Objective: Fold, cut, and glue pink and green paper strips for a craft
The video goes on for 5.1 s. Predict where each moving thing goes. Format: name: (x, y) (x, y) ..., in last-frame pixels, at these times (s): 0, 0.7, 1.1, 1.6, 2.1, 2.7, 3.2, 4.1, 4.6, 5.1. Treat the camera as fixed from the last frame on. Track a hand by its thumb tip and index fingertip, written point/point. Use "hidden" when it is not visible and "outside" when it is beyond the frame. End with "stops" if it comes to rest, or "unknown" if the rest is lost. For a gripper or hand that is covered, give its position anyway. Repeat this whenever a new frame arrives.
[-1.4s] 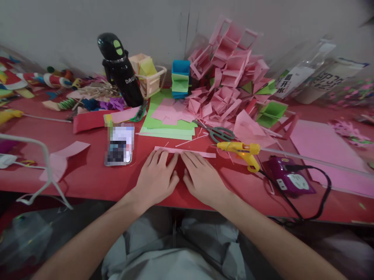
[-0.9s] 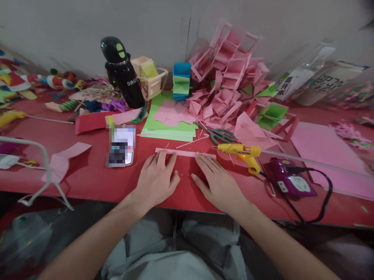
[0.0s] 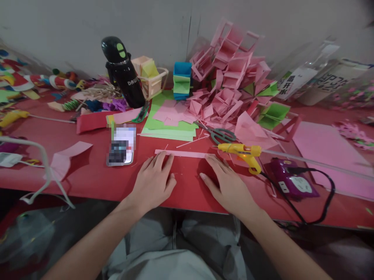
left hand: (170, 173)/(173, 156) (172, 175)/(173, 157) (171, 177)/(177, 160) (161, 171)/(176, 153) (180, 178)/(184, 159) (181, 178)/(185, 160) (171, 163)/(182, 159) (177, 151)/(180, 153) (174, 153)/(178, 153) (175, 160)/(183, 149)
right hand: (204, 175)/(204, 158) (199, 171)/(194, 158) (191, 172)/(184, 157) (190, 172)/(184, 157) (191, 173)/(184, 158) (191, 174)/(183, 160) (200, 165)/(190, 158) (202, 154)/(193, 153) (199, 154)/(192, 153) (199, 158)/(191, 154)

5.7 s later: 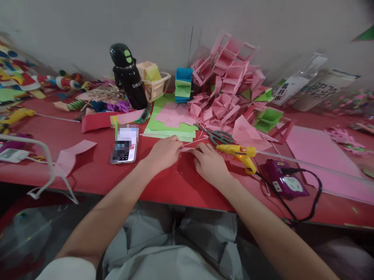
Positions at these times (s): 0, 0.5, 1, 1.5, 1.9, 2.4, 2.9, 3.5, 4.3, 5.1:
left hand: (178, 148)/(181, 152) (174, 148)/(178, 148) (173, 169)/(178, 159) (180, 175)/(181, 159) (180, 176)/(180, 159) (171, 176)/(171, 159) (171, 176)/(171, 157) (171, 177)/(171, 157) (180, 174)/(175, 157) (181, 174)/(177, 156)
right hand: (197, 157)/(191, 154) (199, 150)/(192, 149) (198, 167)/(192, 162) (194, 169)/(189, 159) (193, 170)/(188, 159) (197, 171)/(192, 162) (197, 171)/(194, 161) (204, 166)/(200, 158) (200, 157)/(193, 155) (183, 148)/(180, 154)

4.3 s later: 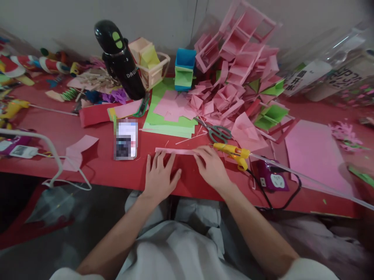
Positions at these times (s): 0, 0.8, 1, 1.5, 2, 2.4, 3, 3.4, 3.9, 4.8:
left hand: (178, 170)/(174, 153) (178, 169)/(175, 153) (178, 169)/(175, 152) (178, 169)/(175, 153) (178, 169)/(175, 153) (178, 169)/(175, 152) (178, 170)/(174, 153) (173, 161)/(172, 152) (181, 154)/(182, 156) (177, 155)/(179, 154)
right hand: (196, 155)/(190, 152) (181, 145)/(178, 150) (182, 145)/(179, 150) (179, 144)/(176, 146) (180, 145)/(177, 148) (175, 142)/(175, 144) (177, 131)/(179, 139) (180, 149)/(183, 151) (186, 150)/(183, 155) (186, 152)/(180, 155)

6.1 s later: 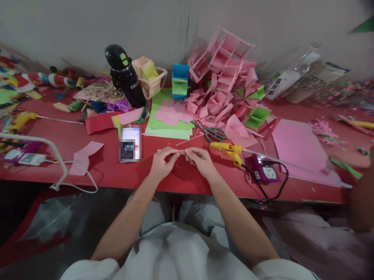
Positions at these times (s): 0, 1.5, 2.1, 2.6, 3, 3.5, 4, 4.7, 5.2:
folded pink paper strip: (182, 152) (181, 159) (182, 164) (176, 165) (178, 157) (175, 147) (178, 112) (174, 114) (175, 114)
left hand: (179, 154)/(181, 154) (161, 165)/(163, 159) (172, 183)/(176, 182) (181, 170)/(181, 171) (181, 163)/(181, 162) (178, 150)/(177, 148) (182, 116)/(179, 116) (178, 116)/(177, 118) (180, 122)/(179, 117)
right hand: (186, 150)/(182, 155) (203, 164)/(201, 161) (199, 177)/(199, 175) (189, 188)/(190, 188) (185, 179)/(187, 183) (189, 156)/(189, 161) (190, 121)/(188, 127) (209, 132)/(208, 131) (212, 137)/(212, 131)

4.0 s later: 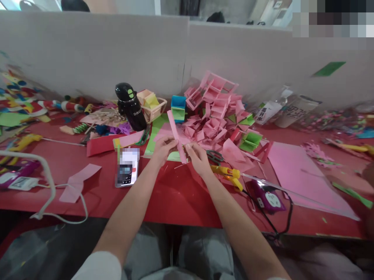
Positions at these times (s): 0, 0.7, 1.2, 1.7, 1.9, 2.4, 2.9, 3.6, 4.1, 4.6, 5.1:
folded pink paper strip: (176, 137) (173, 138) (174, 138) (165, 132) (169, 131) (165, 122) (161, 120) (162, 118) (165, 120) stops
green-handled scissors: (210, 155) (206, 156) (205, 154) (192, 136) (191, 144) (188, 150) (184, 163) stops
left hand: (180, 141)/(177, 140) (176, 140)/(176, 142) (178, 146)/(177, 140) (172, 140)/(170, 135) (173, 140)/(171, 134) (175, 141)/(174, 137) (171, 135)/(168, 131) stops
right hand: (187, 146)/(185, 151) (207, 154)/(205, 153) (210, 159)/(209, 154) (187, 145)/(194, 146) (177, 153)/(186, 153) (180, 153)/(187, 157) (177, 168)/(185, 176) stops

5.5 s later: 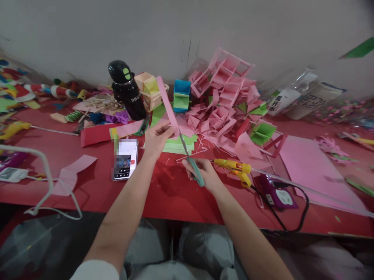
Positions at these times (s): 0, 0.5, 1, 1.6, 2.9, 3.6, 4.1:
folded pink paper strip: (168, 106) (168, 105) (168, 106) (169, 106) (175, 110) stops
left hand: (176, 128)/(173, 121) (177, 128)/(173, 121) (177, 128)/(173, 121) (177, 128)/(173, 121) (181, 132)/(178, 126) stops

